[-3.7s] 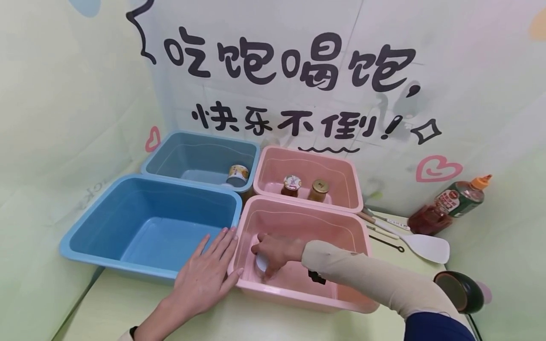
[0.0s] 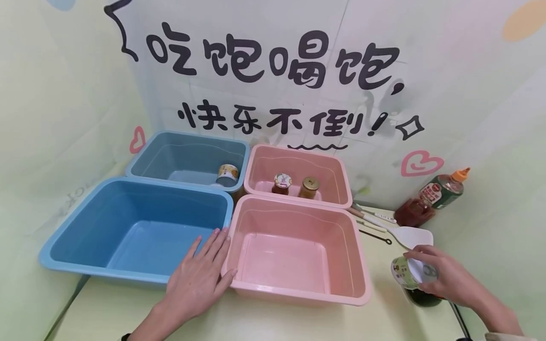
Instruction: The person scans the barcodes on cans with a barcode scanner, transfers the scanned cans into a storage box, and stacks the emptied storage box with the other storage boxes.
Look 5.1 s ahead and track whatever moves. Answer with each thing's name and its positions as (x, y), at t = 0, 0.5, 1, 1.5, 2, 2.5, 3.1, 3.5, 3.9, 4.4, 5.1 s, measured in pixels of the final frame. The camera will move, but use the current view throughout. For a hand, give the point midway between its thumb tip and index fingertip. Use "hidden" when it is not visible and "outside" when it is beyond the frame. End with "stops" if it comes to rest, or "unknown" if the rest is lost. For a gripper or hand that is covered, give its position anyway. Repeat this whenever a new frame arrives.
green-labeled can with silver lid: (412, 271) (413, 273) (409, 245) (347, 198) (281, 177) (221, 166) (194, 166) (190, 170) (183, 173) stops
right hand: (414, 276) (415, 279) (409, 246) (347, 198) (278, 175) (219, 161) (190, 162) (183, 168) (177, 170) (181, 172) (181, 172)

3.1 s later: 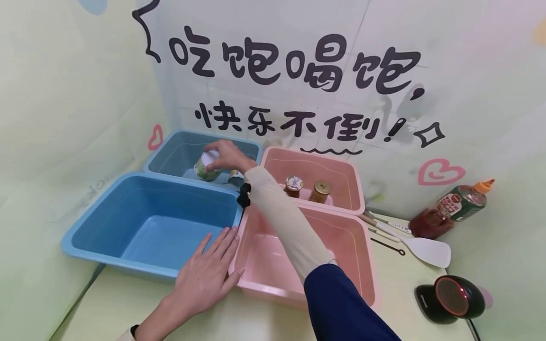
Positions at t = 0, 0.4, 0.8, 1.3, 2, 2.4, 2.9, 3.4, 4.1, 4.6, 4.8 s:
green-labeled can with silver lid: (208, 165) (204, 168) (197, 171) (196, 174) (199, 173) (193, 172) (193, 174) hidden hidden hidden hidden
right hand: (204, 161) (198, 167) (192, 168) (196, 170) (195, 170) (190, 169) (192, 175) (202, 174) (209, 156) (219, 154) (235, 160)

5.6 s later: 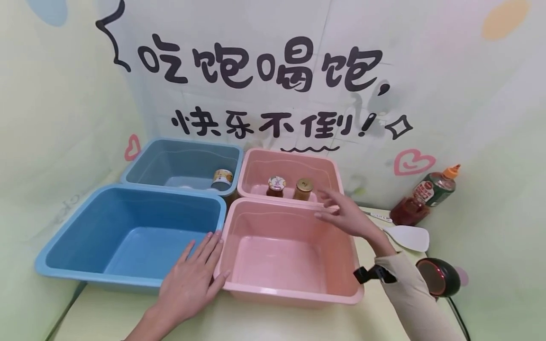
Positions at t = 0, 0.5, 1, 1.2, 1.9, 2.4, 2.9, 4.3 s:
large pink storage box: (290, 253) (290, 253) (290, 253) (292, 253) (303, 257) (303, 256) (303, 257) (308, 247)
left hand: (227, 258) (226, 258) (226, 257) (226, 257) (246, 237) (246, 242) (248, 248) (234, 214)
right hand: (318, 201) (347, 232) (346, 241) (349, 243) (360, 244) (360, 243) (360, 245) (393, 236)

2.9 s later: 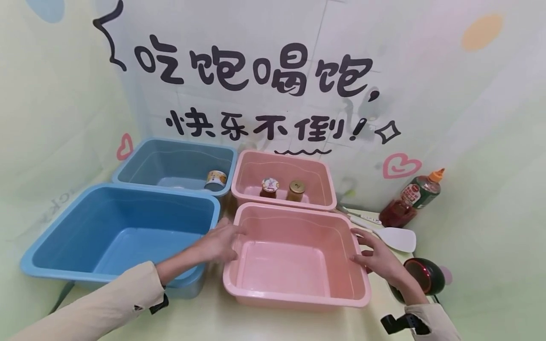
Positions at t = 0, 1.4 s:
large pink storage box: (296, 257) (301, 245)
left hand: (242, 248) (230, 213)
right hand: (351, 244) (382, 235)

